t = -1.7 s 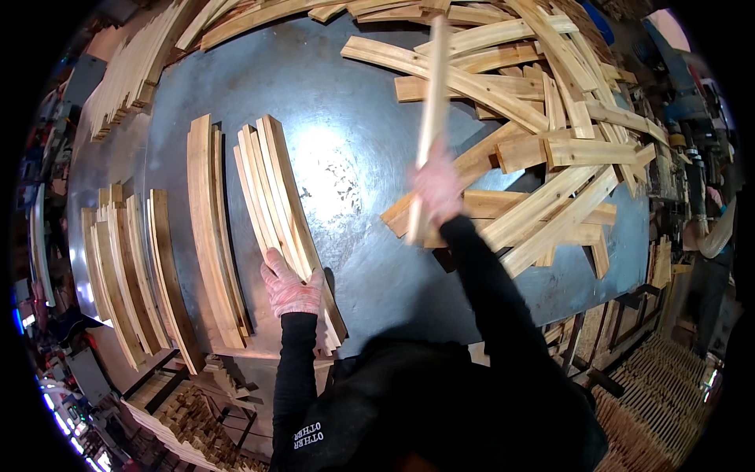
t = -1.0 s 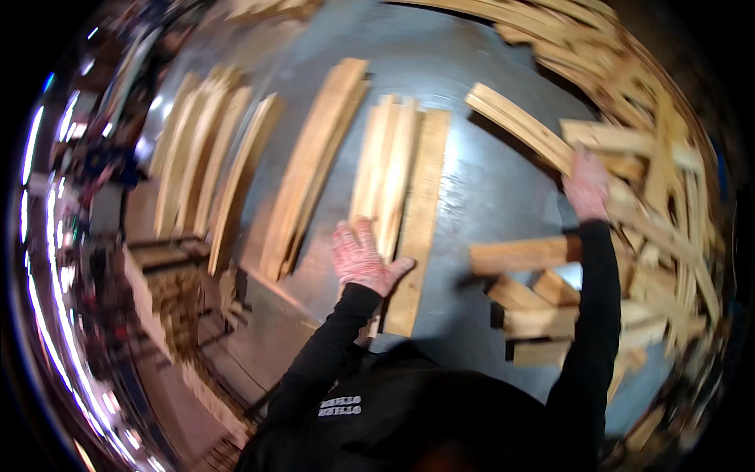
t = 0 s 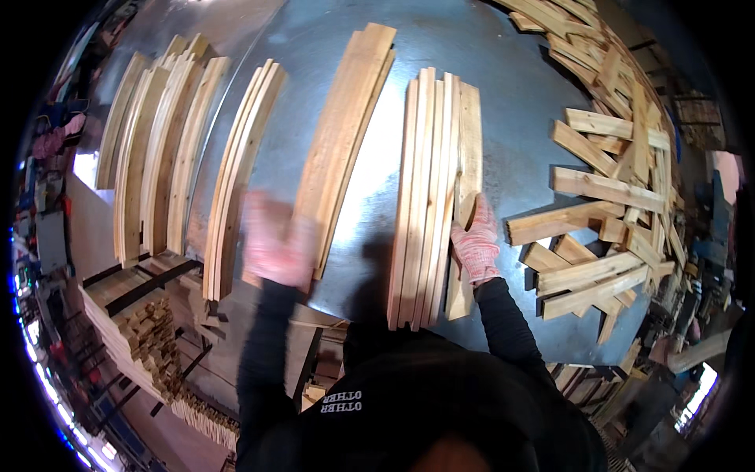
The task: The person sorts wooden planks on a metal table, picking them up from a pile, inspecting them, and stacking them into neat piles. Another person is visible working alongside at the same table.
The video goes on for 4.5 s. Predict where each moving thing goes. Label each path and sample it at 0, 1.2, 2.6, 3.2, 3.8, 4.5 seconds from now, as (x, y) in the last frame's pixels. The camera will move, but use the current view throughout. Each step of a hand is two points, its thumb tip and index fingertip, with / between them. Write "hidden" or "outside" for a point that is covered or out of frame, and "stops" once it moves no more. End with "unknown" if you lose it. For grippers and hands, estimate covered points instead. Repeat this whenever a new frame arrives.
pale wooden plank: (467, 201) (488, 201) (509, 160) (509, 160) (439, 153) (262, 147)
bundle of edge-stacked planks: (425, 198) (425, 198) (425, 198) (425, 198) (399, 159) (214, 164)
stack of tan planks: (342, 147) (342, 147) outside outside outside outside
small bundle of yellowish planks: (236, 171) (236, 171) (236, 171) (236, 171) (249, 155) (138, 148)
long yellowish plank: (245, 177) (245, 177) (245, 177) (245, 177) (258, 156) (146, 146)
left hand: (311, 225)/(277, 189) (388, 214)/(354, 199) (240, 24)/(208, 17) outside (239, 237)/(207, 214) (143, 190)/(121, 174)
right hand: (454, 222)/(478, 194) (467, 242)/(485, 217) (363, 158)/(366, 130) (461, 220)/(519, 196) (397, 212)/(448, 167) (219, 191)/(253, 136)

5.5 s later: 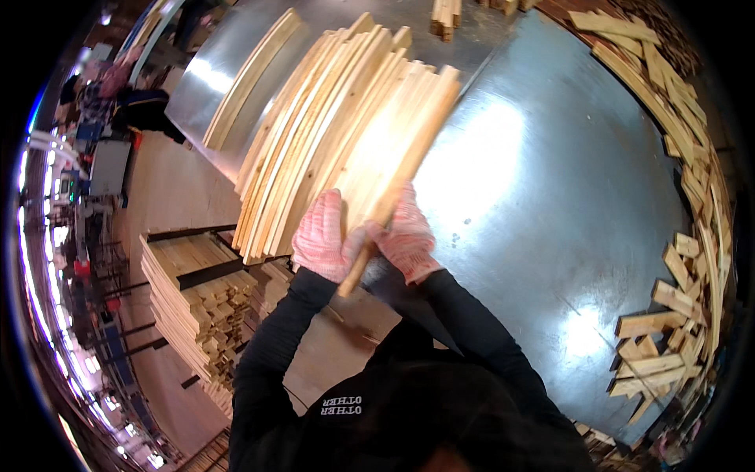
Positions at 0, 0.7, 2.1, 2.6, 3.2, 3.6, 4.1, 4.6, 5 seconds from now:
bunch of light wooden planks: hidden hidden (578, 267) (573, 264) (562, 271) (556, 287) (559, 289) (511, 196) (537, 225)
golden wooden plank: hidden hidden (705, 316) (662, 333) (621, 332) (609, 324) (602, 323) hidden hidden
pair of tan planks: hidden hidden hidden hidden (716, 312) (710, 277) (692, 270) (661, 318) (598, 336)
left hand: (355, 227)/(337, 196) (619, 326)/(633, 297) (627, 346)/(621, 335) (617, 341)/(604, 329) (610, 337)/(609, 323) (616, 345)/(610, 331) (610, 342)/(605, 330) (581, 303)/(563, 278) (593, 310)/(568, 280)
right hand: (373, 225)/(404, 184) (649, 350)/(666, 354) (703, 322)/(713, 302) (664, 314)/(665, 300) (630, 344)/(632, 326) (700, 273)/(712, 254) (677, 272)/(689, 269) (620, 336)/(619, 312) (556, 339)/(557, 329)

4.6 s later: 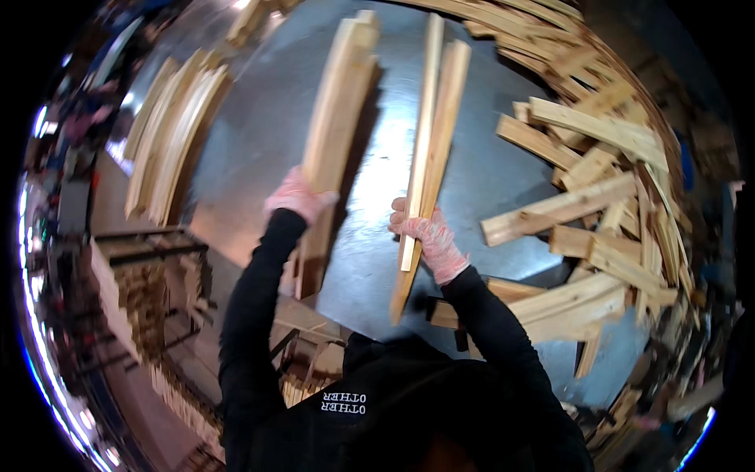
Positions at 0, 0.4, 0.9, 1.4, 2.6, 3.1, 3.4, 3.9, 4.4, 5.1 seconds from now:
bunch of light wooden planks: (334, 147) (368, 167) (343, 172) (296, 181) (296, 181) (313, 182) (309, 192) (314, 194) (339, 214) (333, 217)
pair of tan planks: (427, 165) (359, 224) (362, 163) hidden hidden hidden hidden hidden hidden hidden
small bunch of pale planks: hidden hidden (572, 124) (547, 213) (435, 238) (394, 226) (405, 229) (351, 214) (378, 217) (366, 231)
cream plank with knots: (599, 130) (599, 130) (599, 130) (555, 67) (406, 242) (344, 187) (323, 204) hidden hidden hidden
left hand: (332, 194)/(307, 175) (361, 202)/(320, 178) (338, 240)/(302, 201) (518, 106)/(511, 62) (411, 277)/(413, 272) (313, 230)/(290, 208) (366, 257)/(362, 233) (274, 186)/(256, 182) (322, 216)/(305, 197) (291, 321)/(314, 321)
right hand: (402, 222)/(405, 198) (347, 252)/(359, 246) (488, 130)/(501, 99) (544, 218)/(546, 201) (424, 261)/(428, 239) (373, 247)/(378, 233) (398, 246)/(393, 242) (323, 234)/(372, 215) (376, 197)/(394, 196) (372, 115)/(381, 89)

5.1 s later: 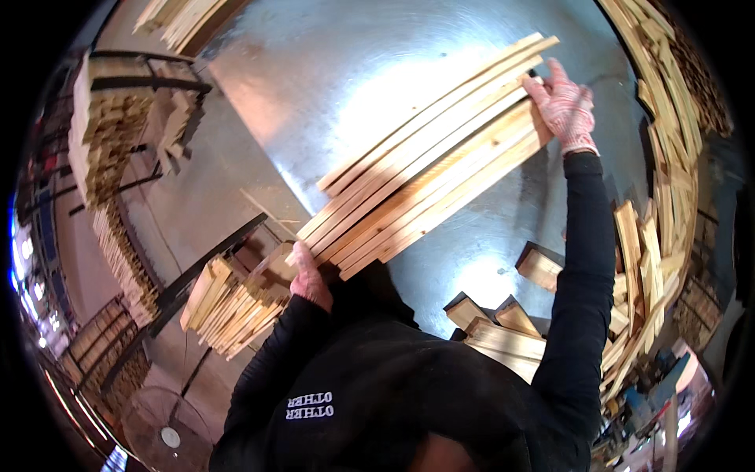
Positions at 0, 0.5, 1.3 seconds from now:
bunch of light wooden planks: (419, 153) (448, 167) (458, 141)
small bunch of pale planks: (448, 195) (475, 200) (482, 174)
honey-colored plank with dark knot: (431, 177) (116, 216) hidden
left hand: (295, 243)/(316, 247) (93, 225)/(90, 158) (339, 1)/outside
right hand: (527, 82)/(548, 66) (501, 230)/(518, 160) (514, 168)/(523, 160)

